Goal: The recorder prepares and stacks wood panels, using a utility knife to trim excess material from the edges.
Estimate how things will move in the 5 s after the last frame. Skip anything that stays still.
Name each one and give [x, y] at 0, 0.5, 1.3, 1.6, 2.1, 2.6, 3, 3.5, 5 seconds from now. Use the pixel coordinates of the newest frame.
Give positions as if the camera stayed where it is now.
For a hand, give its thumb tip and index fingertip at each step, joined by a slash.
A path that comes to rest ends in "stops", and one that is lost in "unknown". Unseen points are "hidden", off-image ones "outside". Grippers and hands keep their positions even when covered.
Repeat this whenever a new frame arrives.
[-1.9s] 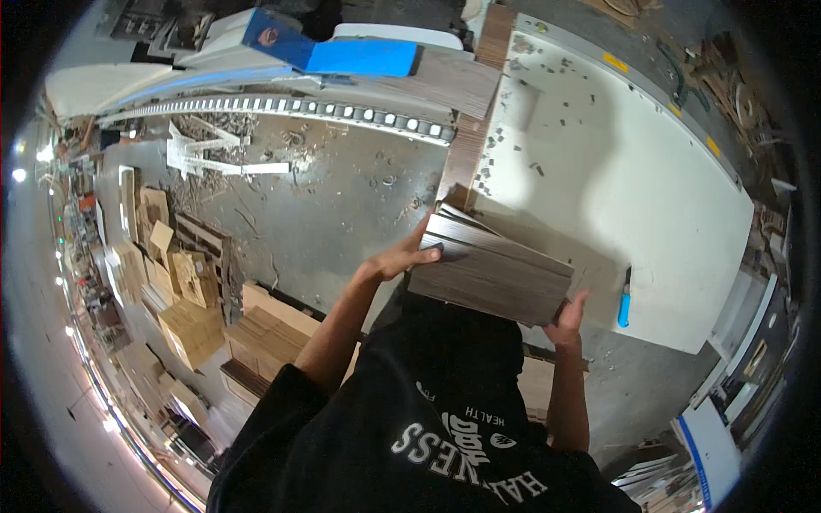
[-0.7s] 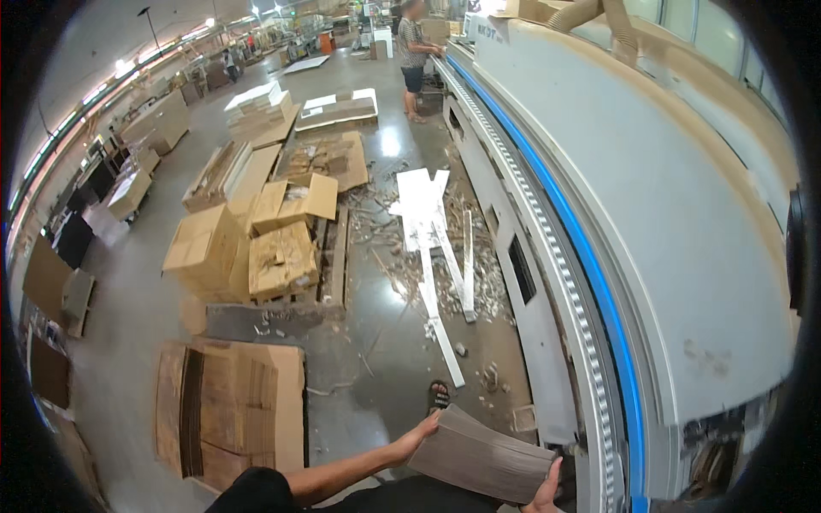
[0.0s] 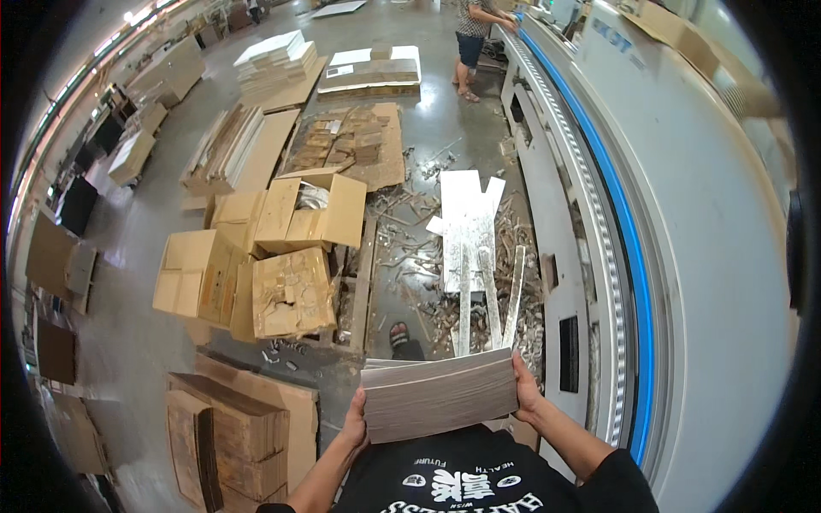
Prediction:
stack of gray wood-grain panels: [440, 395] [440, 228] [439, 86] [449, 51] [437, 32] [423, 16] [431, 9] [464, 17] [476, 24]
left hand: [356, 393]/[378, 387] [377, 191]/[394, 213] [406, 68]/[413, 81] [420, 34]/[427, 47] [413, 20]/[419, 30] [400, 7]/[403, 16] outside/[422, 4] [464, 5]/[463, 14] [456, 29]/[455, 32]
right hand: [515, 357]/[482, 370] [514, 203]/[484, 217] [480, 68]/[466, 82] [483, 39]/[471, 49] [465, 25]/[455, 32] [446, 7]/[437, 14] [454, 5]/[446, 8] [476, 14]/[473, 17] [423, 50]/[420, 50]

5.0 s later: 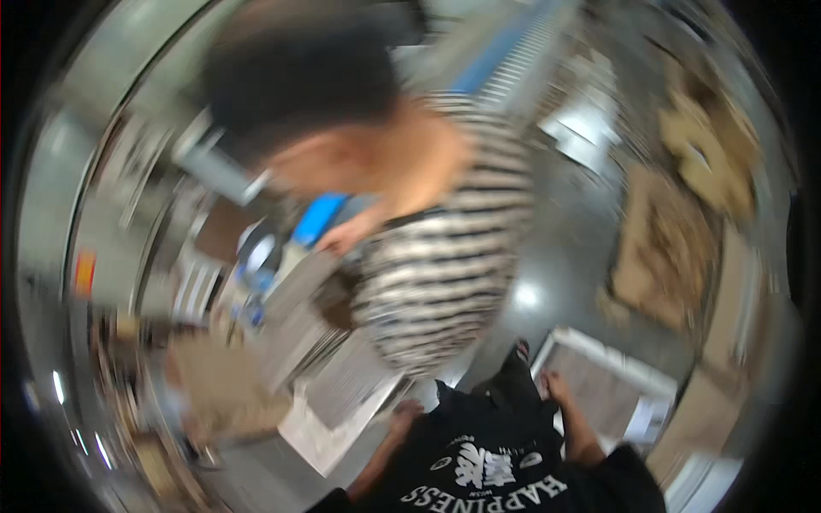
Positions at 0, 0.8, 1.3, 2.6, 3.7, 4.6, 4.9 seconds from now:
left hand: [413, 399]/[418, 400] [581, 255]/[572, 255] [569, 172]/[567, 177] [629, 36]/[627, 39] [609, 26]/[607, 28] outside outside
right hand: [543, 370]/[541, 381] [614, 366]/[604, 365] [634, 302]/[627, 306] [677, 94]/[677, 99] [648, 28]/[646, 30] [643, 3]/[643, 5] [642, 0]/[643, 2]

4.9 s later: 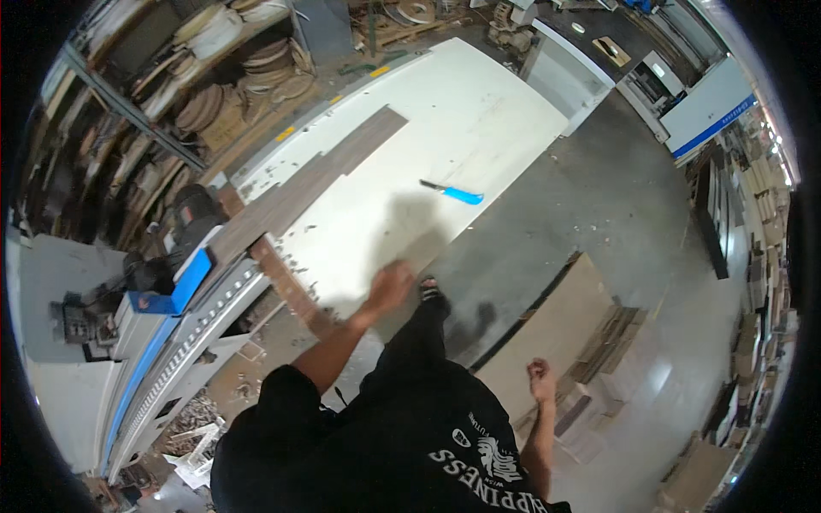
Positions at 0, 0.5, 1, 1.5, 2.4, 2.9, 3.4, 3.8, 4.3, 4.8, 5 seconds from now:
blue utility knife: [455, 194] [471, 188] [439, 174] [441, 382] [375, 256] [372, 244] [365, 247] stops
pair of gray wood-grain panels: [301, 190] [301, 190] [301, 190] [301, 190] [301, 190] [301, 190] [301, 190] [313, 194] [295, 208] [401, 177] [432, 166]
left hand: [413, 275]/[408, 268] [463, 187]/[441, 176] [432, 202]/[410, 197] [419, 384]/[414, 404] [375, 264]/[356, 265] [386, 260]/[370, 259] [409, 269]/[395, 257] [357, 204]/[323, 173] [300, 238]/[289, 190] [406, 211]/[406, 165] [438, 206]/[441, 162]
right hand: [529, 366]/[533, 363] [559, 193]/[561, 179] [552, 117]/[531, 104] [430, 116]/[436, 95] [525, 143]/[523, 145] [524, 206]/[522, 207] [527, 207]/[525, 207] [514, 210]/[512, 209] [542, 249]/[540, 256] [499, 186]/[499, 172] [472, 166]/[468, 135]

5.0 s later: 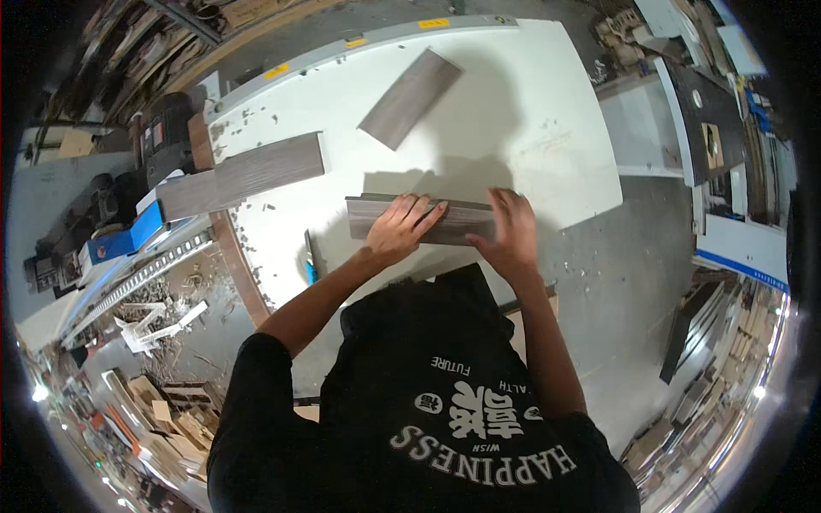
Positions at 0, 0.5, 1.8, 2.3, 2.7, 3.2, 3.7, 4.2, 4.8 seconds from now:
blue utility knife: [310, 263] [310, 263] [310, 263] [310, 263] [310, 263] [310, 263] [310, 263] [318, 266] [320, 193]
gray wood-grain panel: [410, 99] [410, 99] [440, 213] hidden hidden hidden hidden hidden hidden
pair of gray wood-grain panels: [423, 221] [468, 209] [470, 219] [469, 221] [467, 224] [471, 226] [507, 236] stops
gray wood-grain panel: [269, 167] [269, 167] [329, 145] [448, 199] [448, 193] [407, 141] [418, 169] [446, 186] [426, 211]
left hand: [419, 241]/[443, 204] [443, 158]/[409, 126] [315, 180]/[301, 130] [440, 200]/[431, 194] [433, 185]/[424, 183] [362, 149]/[355, 150] [370, 189]/[379, 176] [328, 274]/[306, 269] [321, 183]/[322, 160]
right hand: [475, 231]/[493, 195] [477, 218]/[480, 205] [468, 224]/[470, 202] [475, 217]/[473, 186] [472, 222]/[474, 192] [481, 223]/[479, 200] [433, 195]/[423, 179] [460, 196]/[449, 190] [456, 223]/[452, 201]

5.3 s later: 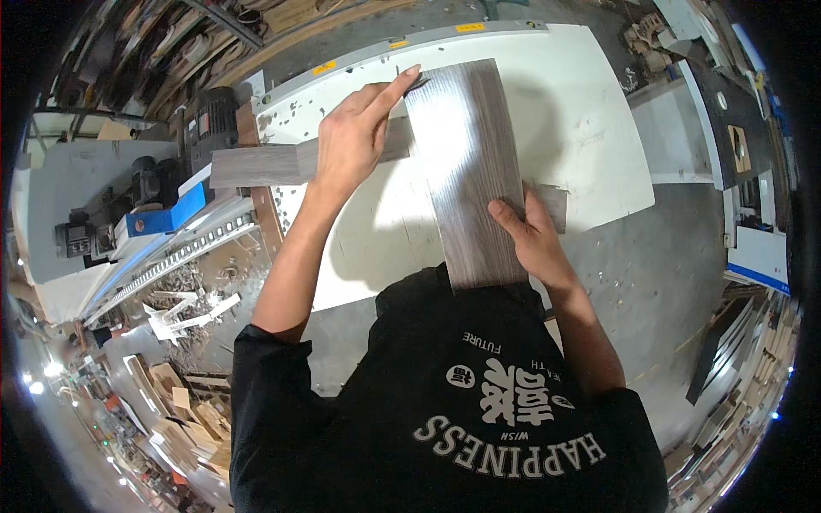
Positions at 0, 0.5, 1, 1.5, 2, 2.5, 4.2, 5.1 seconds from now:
blue utility knife: [375, 115] [410, 144] [436, 167] [452, 245] [481, 195] [356, 65] [369, 229] [369, 229]
pair of gray wood-grain panels: [541, 209] [541, 209] [541, 209] [541, 209] [541, 209] [541, 209] [530, 206] [507, 207]
gray wood-grain panel: [470, 173] [488, 162] [541, 124] [582, 126] [549, 117] [489, 157] [512, 205] hidden
gray wood-grain panel: [389, 141] [389, 141] [389, 141] [389, 141] [389, 141] [389, 141] [389, 141] [497, 142]
left hand: [384, 108]/[413, 71] [410, 122]/[458, 99] [447, 184]/[485, 177] [472, 276]/[496, 272] [483, 199]/[476, 200] [386, 36]/[379, 44] [501, 230]/[498, 197] [454, 176]/[447, 155]
right hand: [496, 201]/[492, 182] [517, 184]/[512, 168] [568, 131]/[550, 124] [608, 125]/[587, 121] [574, 129]/[561, 120] [528, 178]/[520, 159] [486, 265]/[484, 249] [501, 220]/[505, 183]

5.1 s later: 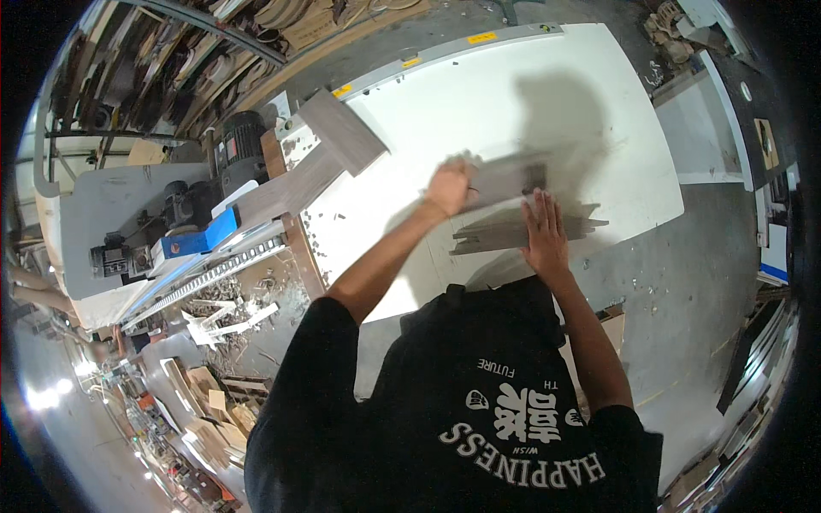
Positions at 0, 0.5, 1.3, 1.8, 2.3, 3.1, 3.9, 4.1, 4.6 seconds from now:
gray wood-grain panel: [498, 181] [521, 222] hidden hidden hidden hidden hidden hidden hidden
gray wood-grain panel: [343, 131] [367, 122] [511, 212] hidden hidden hidden hidden hidden hidden
gray wood-grain panel: [305, 181] [305, 181] [305, 181] [349, 145] [489, 202] hidden hidden hidden hidden
gray wood-grain panel: hidden hidden [282, 190] [282, 190] [282, 190] [477, 165] hidden hidden hidden
gray wood-grain panel: hidden hidden hidden hidden hidden [260, 198] [312, 182] [385, 148] [511, 195]
left hand: [477, 195]/[470, 173] [370, 160]/[387, 103] [525, 195]/[521, 171] [360, 168]/[333, 129] [506, 199]/[508, 190] [477, 178]/[475, 175] [311, 211]/[311, 162] [374, 188]/[365, 137] [511, 207]/[513, 195]

